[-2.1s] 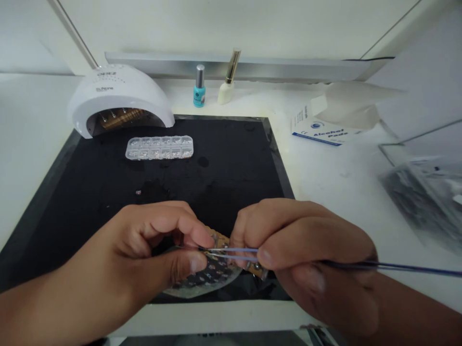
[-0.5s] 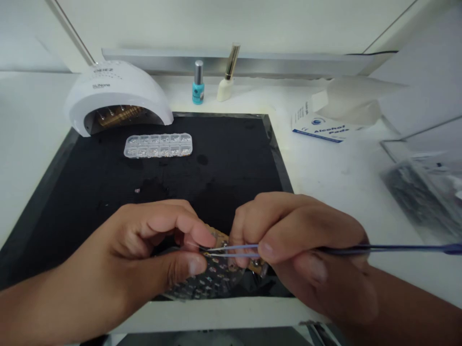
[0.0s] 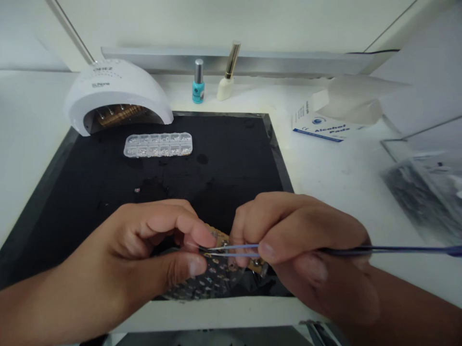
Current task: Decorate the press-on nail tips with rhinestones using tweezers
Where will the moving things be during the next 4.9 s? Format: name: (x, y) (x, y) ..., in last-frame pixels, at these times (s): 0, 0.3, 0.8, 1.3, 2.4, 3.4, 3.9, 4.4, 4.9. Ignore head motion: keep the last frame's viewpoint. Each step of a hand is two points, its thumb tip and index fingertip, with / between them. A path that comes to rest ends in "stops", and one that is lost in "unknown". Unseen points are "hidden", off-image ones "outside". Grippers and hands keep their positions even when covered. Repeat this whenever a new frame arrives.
purple tweezers: (336, 252) (334, 252) (335, 252) (334, 249) hidden (290, 166) (283, 169) (283, 170) (280, 174)
clear nail sticker sheet: (204, 272) (203, 271) (203, 273) (203, 273) (208, 270) (142, 235) stops
wooden nail tip stand: (119, 115) (119, 115) (119, 115) (119, 115) (119, 115) (119, 115) (96, 116) (103, 119) (110, 123)
left hand: (208, 260)/(219, 262) (209, 260)/(220, 261) (209, 258)/(219, 258) (207, 260)/(218, 261) (199, 229)/(207, 229) (128, 144)/(119, 136) (128, 140)/(119, 133) stops
right hand: (298, 261)/(263, 279) (294, 249)/(257, 279) (298, 270)/(263, 282) (290, 254)/(252, 268) (290, 223)/(265, 243) (264, 146)/(244, 161) (254, 153)/(236, 162) (257, 153)/(237, 162) (254, 155)/(236, 167)

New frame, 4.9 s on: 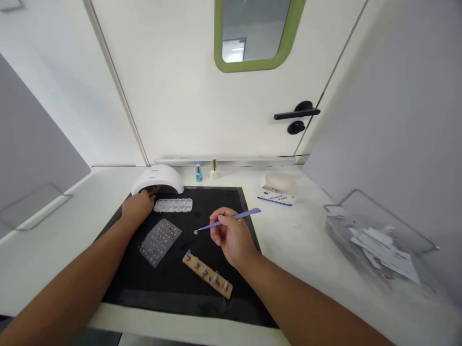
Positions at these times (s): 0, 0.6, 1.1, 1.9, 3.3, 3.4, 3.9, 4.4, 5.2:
purple tweezers: (228, 220) (228, 219) (231, 215) (231, 216) (224, 217) (223, 217) (217, 221) stops
wooden nail tip stand: (151, 192) (147, 198) (106, 221) (95, 216) stops
left hand: (153, 200)/(147, 196) (144, 211)/(139, 207) (92, 234)/(87, 234) (143, 215)/(142, 203) (169, 234)/(182, 232) (168, 253)/(185, 241) (181, 257)/(188, 255) (185, 250)/(193, 250) (193, 256)/(198, 263)
right hand: (214, 210)/(207, 216) (214, 211)/(207, 216) (218, 207)/(210, 210) (221, 203)/(213, 213) (213, 215)/(209, 217) (212, 216)/(207, 219) (208, 223)/(204, 228) (208, 228)/(204, 234) (210, 224)/(210, 228)

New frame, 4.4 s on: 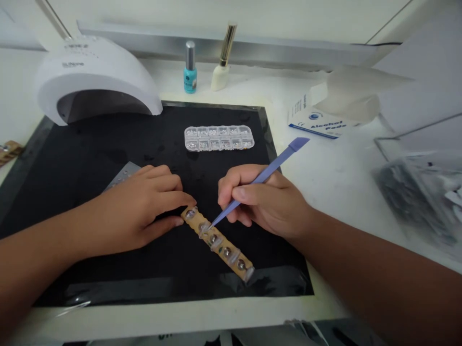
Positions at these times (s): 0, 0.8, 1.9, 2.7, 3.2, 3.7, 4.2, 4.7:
purple tweezers: (260, 181) (264, 179) (268, 179) (264, 180) (269, 186) (271, 192) (266, 191) (264, 191)
left hand: (184, 214)/(197, 211) (199, 223)/(207, 234) (201, 225)/(205, 233) (202, 222)/(206, 231) (193, 225)/(213, 210) (191, 223)/(212, 215) (191, 222)/(208, 216) (189, 220)/(208, 213)
right hand: (233, 190)/(224, 203) (240, 185)/(238, 192) (239, 190)/(233, 197) (230, 194)/(224, 202) (233, 195)/(227, 203) (238, 196)/(232, 200) (230, 200)/(224, 206) (228, 200)/(224, 205)

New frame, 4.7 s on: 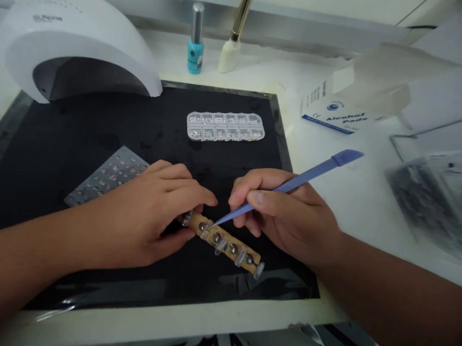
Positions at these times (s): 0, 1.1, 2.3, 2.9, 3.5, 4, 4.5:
purple tweezers: (284, 189) (282, 192) (287, 189) (287, 189) (289, 189) (305, 179) (308, 180)
left hand: (190, 217)/(212, 210) (191, 217)/(213, 211) (191, 217)/(212, 210) (191, 218)/(212, 211) (178, 240)/(213, 242) (184, 242)/(222, 236) (185, 244)/(220, 245)
right hand: (238, 198)/(232, 204) (238, 198)/(231, 204) (240, 198)/(233, 204) (239, 198)/(232, 204) (241, 197)/(231, 203) (274, 170)/(269, 184) (278, 167)/(272, 180)

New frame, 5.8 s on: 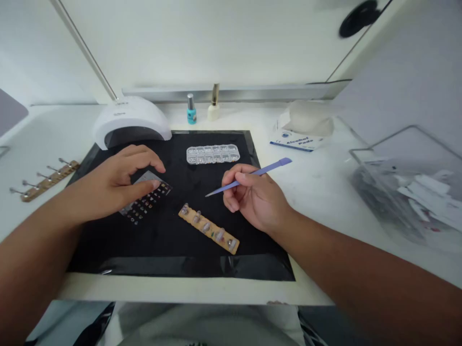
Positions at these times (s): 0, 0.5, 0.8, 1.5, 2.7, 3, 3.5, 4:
purple tweezers: (248, 177) (256, 175) (256, 177) (256, 172) (293, 217) (296, 212) (300, 214) (288, 203)
clear nail sticker sheet: (144, 198) (143, 198) (146, 195) (143, 190) (195, 228) (197, 232) (200, 229) (204, 233)
left hand: (159, 177)/(163, 174) (150, 172)/(143, 176) (153, 198)/(143, 171) (151, 178)/(154, 161) (196, 206)/(199, 189) (199, 207)/(207, 196) (199, 205)/(207, 203) (198, 214)/(207, 220)
right hand: (231, 173)/(228, 183) (234, 172)/(231, 180) (233, 175)/(229, 182) (230, 166)/(227, 179) (259, 219)/(229, 224) (260, 212)/(231, 209) (257, 211)/(234, 207) (252, 205)/(230, 210)

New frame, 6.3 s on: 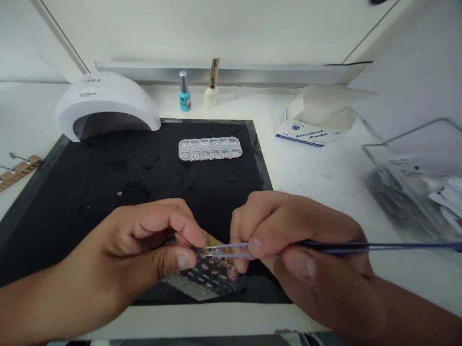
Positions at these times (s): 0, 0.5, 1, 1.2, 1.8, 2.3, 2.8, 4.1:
purple tweezers: hidden (330, 242) (330, 244) (330, 243) (329, 240) (325, 239) (325, 239) (319, 233)
clear nail sticker sheet: (201, 273) (205, 271) (204, 272) (204, 272) (204, 272) (204, 272) (203, 273) (134, 184)
left hand: (201, 252)/(206, 261) (200, 257)/(209, 268) (199, 256)/(207, 265) (200, 257)/(205, 265) (201, 259)/(206, 265) (200, 256)/(208, 263) (201, 257)/(206, 263) (140, 156)/(136, 145)
right hand: (282, 252)/(248, 271) (282, 252)/(254, 281) (287, 256)/(249, 276) (284, 254)/(250, 266) (289, 250)/(254, 274) (288, 252)/(253, 272) (281, 247)/(254, 274) (253, 214)/(241, 229)

